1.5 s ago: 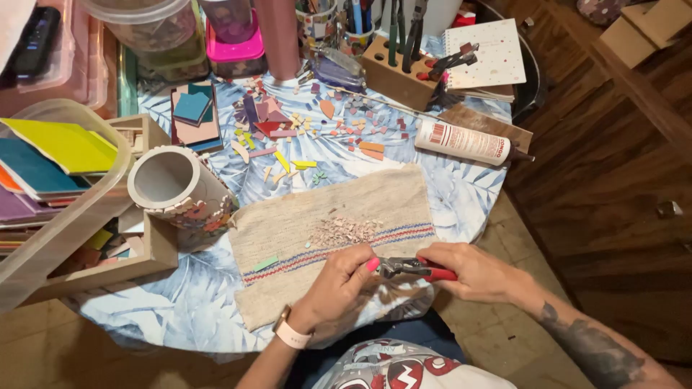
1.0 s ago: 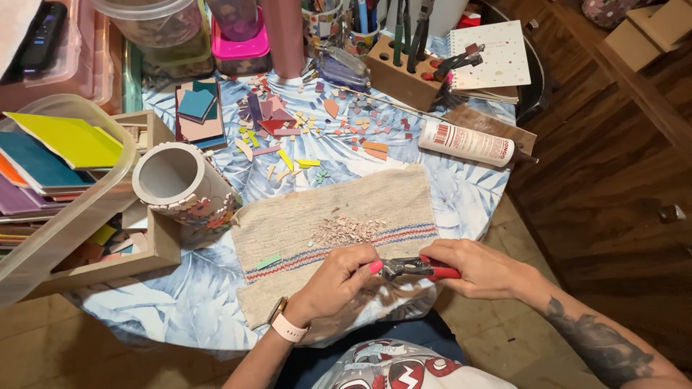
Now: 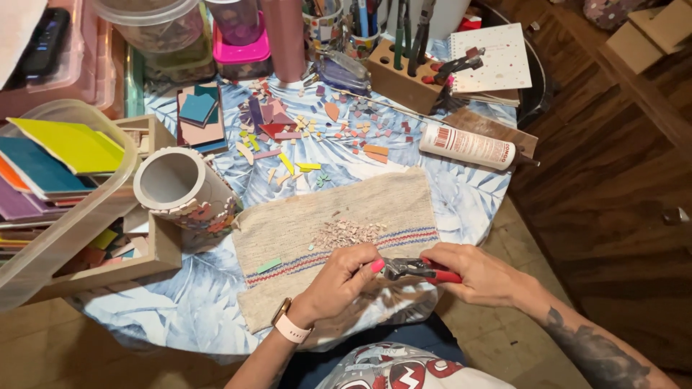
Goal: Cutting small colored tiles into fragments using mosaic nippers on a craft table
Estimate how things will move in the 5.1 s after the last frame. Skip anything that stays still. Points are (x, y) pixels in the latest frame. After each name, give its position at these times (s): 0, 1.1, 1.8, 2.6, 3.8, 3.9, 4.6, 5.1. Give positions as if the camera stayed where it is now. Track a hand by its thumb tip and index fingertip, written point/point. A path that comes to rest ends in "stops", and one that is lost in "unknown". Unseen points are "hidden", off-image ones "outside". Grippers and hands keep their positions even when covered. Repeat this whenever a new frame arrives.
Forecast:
red-handled mosaic nippers: (417, 270) (418, 274) (419, 275) (407, 199) (358, 149) stops
left hand: (381, 262)/(370, 278) (382, 266)/(371, 284) (382, 267)/(373, 287) (330, 213)/(323, 225) (278, 175)/(282, 172) (274, 177)/(274, 170) (274, 178)/(279, 174) (275, 178)/(280, 174)
right hand: (444, 281)/(421, 266) (448, 285)/(441, 279) (448, 283)/(443, 280) (407, 227)/(425, 197) (333, 188)/(335, 183) (330, 189)/(332, 185) (325, 186)/(328, 179) (323, 183)/(324, 176)

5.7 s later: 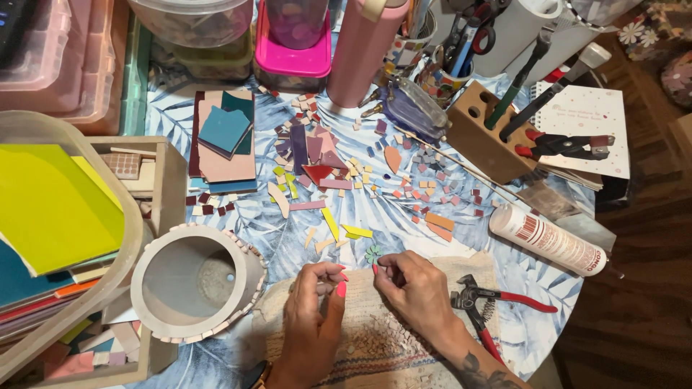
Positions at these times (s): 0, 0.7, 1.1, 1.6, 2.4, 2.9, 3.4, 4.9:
red-handled mosaic nippers: (482, 299) (482, 299) (509, 333) (555, 349) outside outside outside outside
mint green tile strip: (295, 378) (295, 378) (295, 378) (295, 378) outside outside outside outside
left hand: (340, 285)/(341, 273) (343, 292)/(344, 275) (343, 374)/(353, 329) outside outside outside outside outside
right hand: (380, 270)/(383, 261) (419, 285)/(423, 267) (494, 351)/(510, 347) (549, 333)/(560, 341) outside/(523, 342) outside/(487, 386) outside outside

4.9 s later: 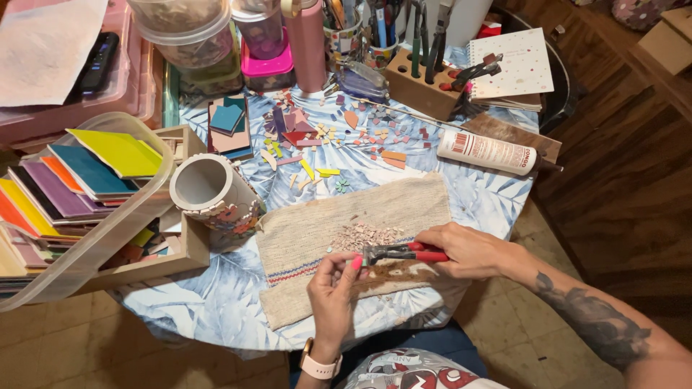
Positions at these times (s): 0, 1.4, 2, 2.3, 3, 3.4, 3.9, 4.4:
red-handled mosaic nippers: (402, 253) (445, 226) (437, 229) (424, 234) (401, 230) (408, 225) (403, 228) (395, 228)
mint green tile strip: (360, 263) hidden (292, 259) stops
left hand: (357, 264)/(359, 256) (289, 271)/(293, 254) (288, 270)/(276, 259) (286, 264)/(278, 268) (371, 250)/(369, 261) (366, 250)/(363, 263) (364, 249)/(367, 260) (368, 253)/(368, 261)
right hand: (431, 260)/(426, 258) (445, 252)/(441, 239) (437, 253)/(434, 253) (426, 257)/(422, 253) (386, 265)/(381, 240) (375, 267)/(383, 245) (377, 259)/(379, 247) (376, 259)/(377, 244)

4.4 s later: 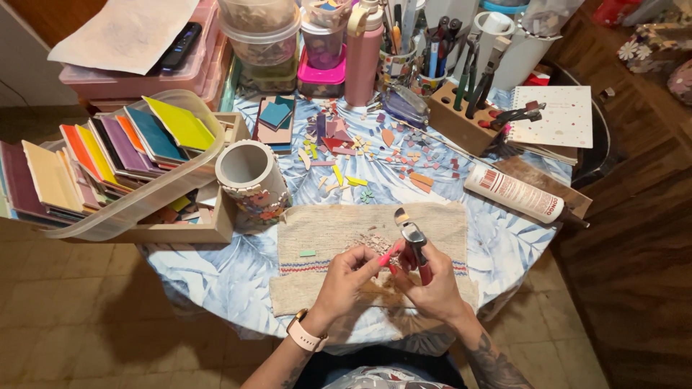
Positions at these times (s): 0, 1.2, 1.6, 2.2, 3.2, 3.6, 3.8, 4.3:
red-handled mosaic nippers: (414, 242) (401, 261) (400, 262) (416, 254) (424, 270) (427, 274) stops
left hand: (383, 261)/(381, 269) (394, 277)/(387, 297) (395, 277)/(397, 288) (383, 252)/(375, 276) (391, 253)/(383, 267) (389, 257)/(386, 272) stops
right hand: (390, 267)/(393, 253) (388, 289)/(393, 263) (386, 292)/(392, 263) (416, 282)/(412, 259) (448, 294)/(438, 272) (452, 299)/(442, 278) (454, 302)/(442, 278) (454, 299)/(448, 281)

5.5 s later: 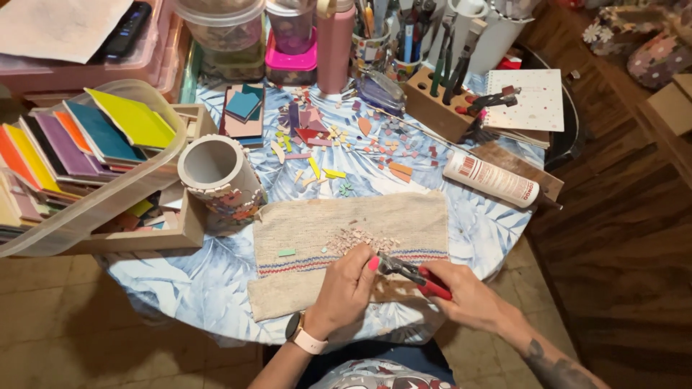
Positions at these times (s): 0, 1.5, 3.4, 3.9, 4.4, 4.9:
red-handled mosaic nippers: (411, 273) hidden hidden hidden hidden (430, 251)

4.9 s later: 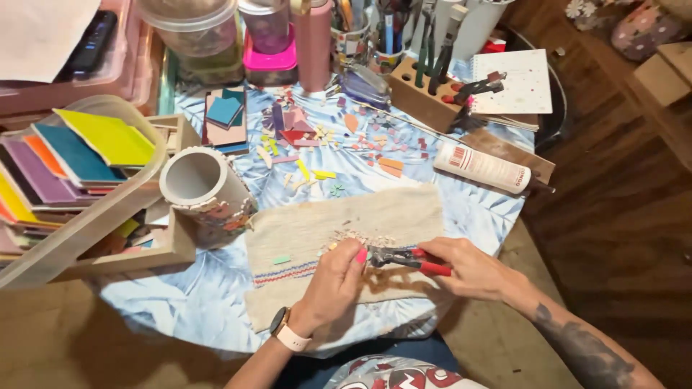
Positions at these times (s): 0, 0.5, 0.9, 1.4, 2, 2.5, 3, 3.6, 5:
red-handled mosaic nippers: (404, 259) (403, 261) (404, 259) (408, 261) (410, 262) (411, 263) (410, 262) (413, 264) (417, 268)
left hand: (362, 253)/(355, 270) (363, 258)/(353, 272) (366, 256)/(364, 272) (367, 254)/(363, 272) (372, 253)/(362, 273) (372, 255)/(364, 274) (372, 256)/(366, 276) (376, 255)/(367, 277) (379, 265)/(373, 277)
right hand: (430, 270)/(416, 255) (429, 273)/(413, 252) (425, 269)/(417, 258) (432, 272)/(416, 255) (433, 272)/(423, 262) (436, 276)/(421, 259) (438, 280)/(419, 255) (435, 281)/(422, 260) (443, 280)/(424, 257)

